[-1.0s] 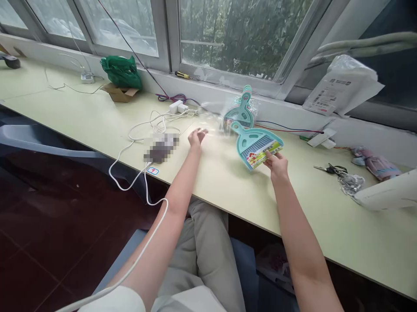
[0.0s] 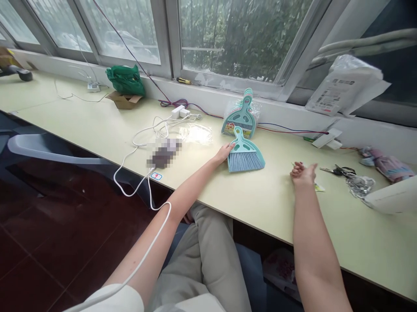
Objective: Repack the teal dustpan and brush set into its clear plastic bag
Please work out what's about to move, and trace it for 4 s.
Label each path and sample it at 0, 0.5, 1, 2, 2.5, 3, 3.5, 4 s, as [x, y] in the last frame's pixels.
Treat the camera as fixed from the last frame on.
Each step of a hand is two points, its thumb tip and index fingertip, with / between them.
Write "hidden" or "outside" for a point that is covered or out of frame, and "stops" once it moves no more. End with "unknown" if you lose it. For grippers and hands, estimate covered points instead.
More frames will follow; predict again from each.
teal dustpan: [246, 153] [250, 159] [235, 159] [259, 174] [261, 180] [258, 178] [262, 159] [242, 144]
teal hand brush: [244, 153] [250, 159] [269, 175] [256, 174] [259, 180] [257, 178] [260, 159] [241, 144]
colorful label card: [315, 185] [313, 176] [313, 176] [313, 176] [313, 176] [313, 176] [313, 176] [283, 161]
left hand: [236, 142]/[238, 146] [246, 147]/[250, 152] [225, 147]/[221, 153] [241, 162]/[249, 156] [243, 162]/[250, 161] [242, 163]/[244, 165] [255, 154]/[255, 146] [235, 145]/[231, 143]
right hand: [315, 154]/[296, 163] [255, 150]/[255, 154] [271, 163]/[276, 169] [251, 163]/[253, 163] [253, 168]/[255, 169] [250, 167]/[252, 169] [266, 148]/[263, 148] [271, 161]/[266, 156]

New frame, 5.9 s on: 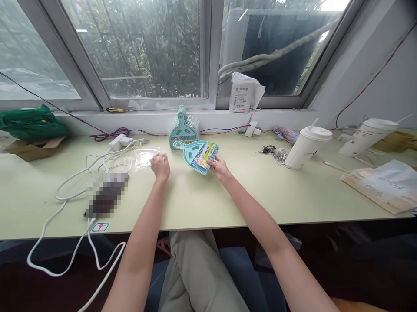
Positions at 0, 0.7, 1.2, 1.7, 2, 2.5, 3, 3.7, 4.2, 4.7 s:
teal dustpan: [197, 154] [206, 154] [202, 157] [206, 153] [210, 151] [203, 157] [195, 160] [195, 158] [197, 151] [198, 152]
teal hand brush: [195, 153] [204, 153] [200, 156] [204, 152] [208, 151] [201, 156] [193, 160] [193, 157] [195, 149] [196, 150]
colorful label card: [207, 155] [212, 154] [209, 156] [212, 153] [215, 151] [209, 155] [201, 159] [199, 158] [205, 154] [205, 153]
clear plastic bag: [141, 159] [158, 158] [159, 157] [160, 161] [167, 167] [163, 169] [153, 171] [174, 150] [172, 141] [176, 143]
left hand: [169, 157]/[169, 155] [170, 163]/[169, 158] [161, 161]/[165, 160] [163, 164]/[170, 160] [161, 164]/[164, 165] [170, 168]/[174, 170] [175, 172]/[175, 166] [182, 162]/[188, 159] [179, 152]/[172, 148] [173, 150]/[180, 148]
right hand: [206, 160]/[208, 156] [212, 160]/[214, 155] [210, 160]/[211, 156] [213, 157]/[215, 153] [216, 156]/[218, 152] [211, 160]/[213, 155] [204, 163]/[206, 158] [201, 162]/[203, 157] [204, 158]/[206, 155] [205, 158]/[207, 154]

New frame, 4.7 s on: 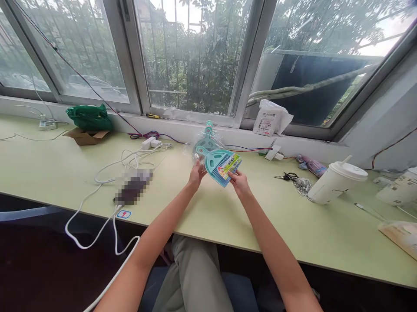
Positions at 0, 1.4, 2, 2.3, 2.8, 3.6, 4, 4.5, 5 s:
teal dustpan: [220, 165] [224, 161] [226, 159] [226, 159] [223, 159] [230, 163] [229, 161] [224, 159] [228, 156]
teal hand brush: [219, 163] [223, 160] [224, 158] [225, 157] [222, 157] [230, 161] [228, 160] [223, 157] [227, 154]
clear plastic bag: [205, 153] [206, 150] [207, 151] [207, 150] [208, 151] [224, 152] [222, 156] [218, 154] [226, 154]
left hand: [199, 159]/[204, 158] [210, 165]/[216, 164] [222, 177]/[227, 173] [216, 166]/[217, 160] [216, 168]/[209, 158] [220, 175]/[215, 160] [218, 174]/[212, 159] [213, 171]/[207, 157] [213, 164]/[214, 158]
right hand: [227, 171]/[229, 168] [229, 169]/[230, 166] [229, 168]/[232, 165] [228, 169]/[231, 165] [227, 168]/[230, 166] [244, 165]/[240, 167] [242, 163]/[240, 163] [235, 166]/[233, 163] [231, 168]/[235, 165]

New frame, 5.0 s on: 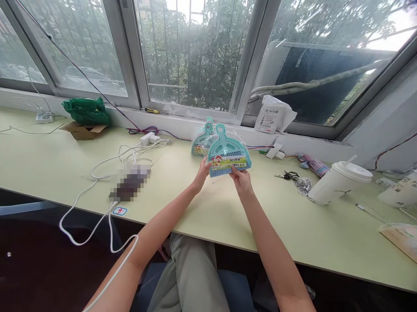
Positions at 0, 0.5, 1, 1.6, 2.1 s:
teal dustpan: [228, 153] [227, 155] [226, 157] [213, 155] [216, 164]
teal hand brush: [227, 152] [226, 154] [225, 155] [212, 154] [216, 163]
colorful label card: [229, 162] [228, 163] [228, 167] [215, 162] [216, 169]
clear plastic bag: [226, 152] [225, 158] [224, 161] [213, 155] [216, 163]
left hand: [212, 162]/[214, 156] [216, 165]/[215, 158] [219, 169]/[217, 161] [206, 166]/[204, 158] [207, 173]/[210, 171]
right hand: [231, 166]/[235, 163] [231, 167]/[234, 163] [232, 167]/[235, 164] [239, 168]/[242, 160] [233, 172]/[229, 169]

